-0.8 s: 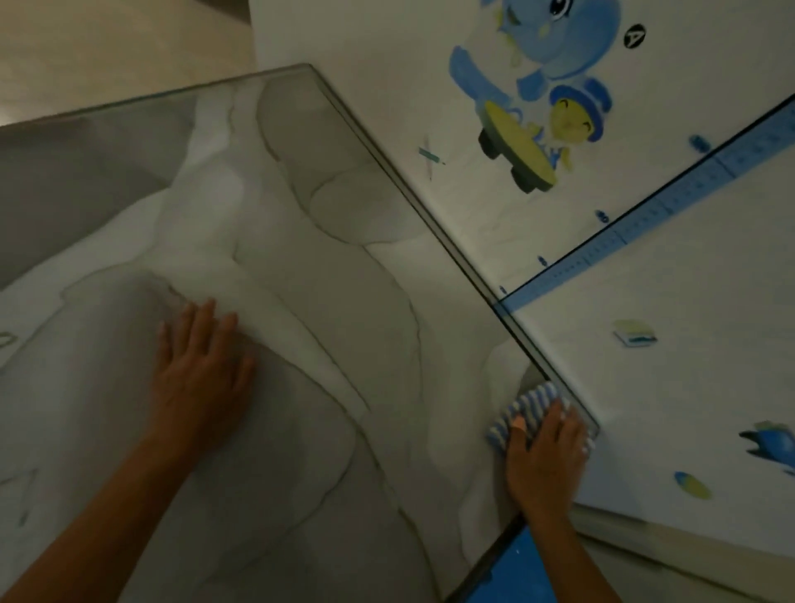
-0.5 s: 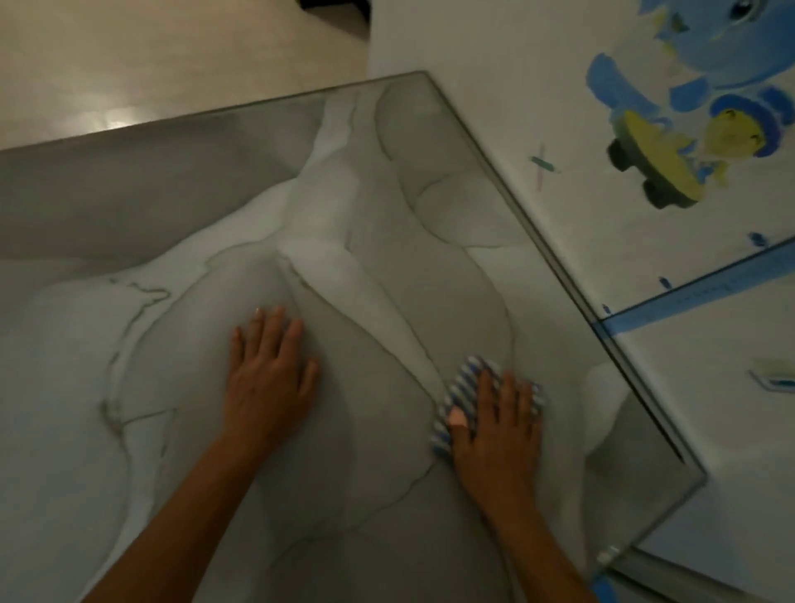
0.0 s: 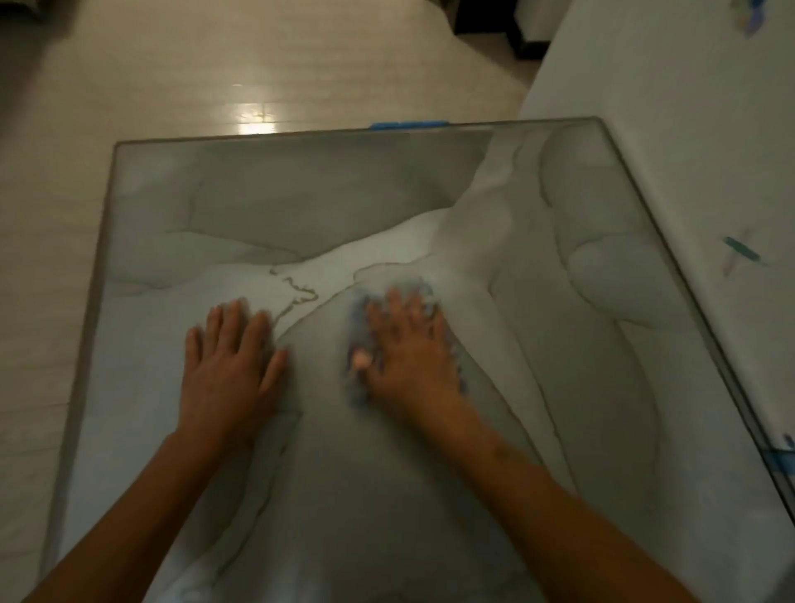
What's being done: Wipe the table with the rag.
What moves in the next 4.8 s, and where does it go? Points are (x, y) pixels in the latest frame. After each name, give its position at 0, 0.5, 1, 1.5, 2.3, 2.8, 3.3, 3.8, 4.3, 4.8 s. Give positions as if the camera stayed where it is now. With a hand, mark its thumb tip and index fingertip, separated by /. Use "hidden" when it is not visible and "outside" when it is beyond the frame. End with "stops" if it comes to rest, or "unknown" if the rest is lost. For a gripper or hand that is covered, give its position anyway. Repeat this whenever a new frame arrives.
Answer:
blue and white striped rag: (397, 342) (366, 265) (436, 362) (363, 564) (252, 522) outside (497, 561) (551, 364) (486, 238) (405, 353)
left hand: (280, 351)/(262, 316) (262, 347)/(256, 317) (252, 348)/(248, 324) (207, 532)/(206, 471) outside outside outside (324, 450)/(287, 385) (322, 387)/(290, 339) (320, 392)/(289, 345)
right hand: (362, 354)/(377, 301) (341, 274)/(353, 235) (407, 371)/(431, 325) (321, 587)/(348, 507) (200, 553)/(226, 470) outside (463, 589)/(495, 508) (526, 373)/(550, 323) (457, 232)/(486, 203) (363, 366)/(376, 308)

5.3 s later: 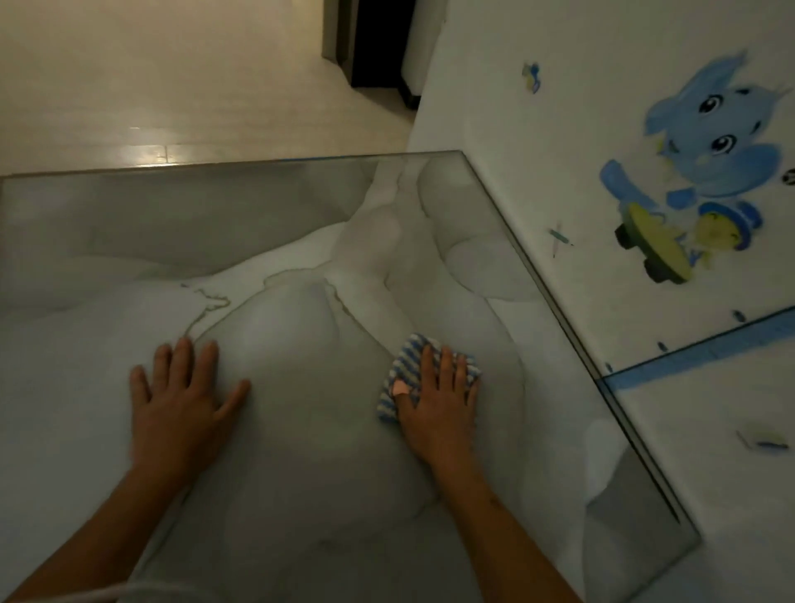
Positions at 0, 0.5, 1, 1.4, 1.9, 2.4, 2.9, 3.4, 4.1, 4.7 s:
blue and white striped rag: (427, 382) (344, 530) outside outside hidden hidden hidden hidden outside (662, 517)
left hand: (241, 382)/(207, 344) (315, 466)/(294, 455) (420, 566)/(407, 559) (555, 588)/outside unknown
right hand: (403, 384)/(430, 347) (305, 546)/(334, 476) (415, 594)/(446, 533) outside unknown

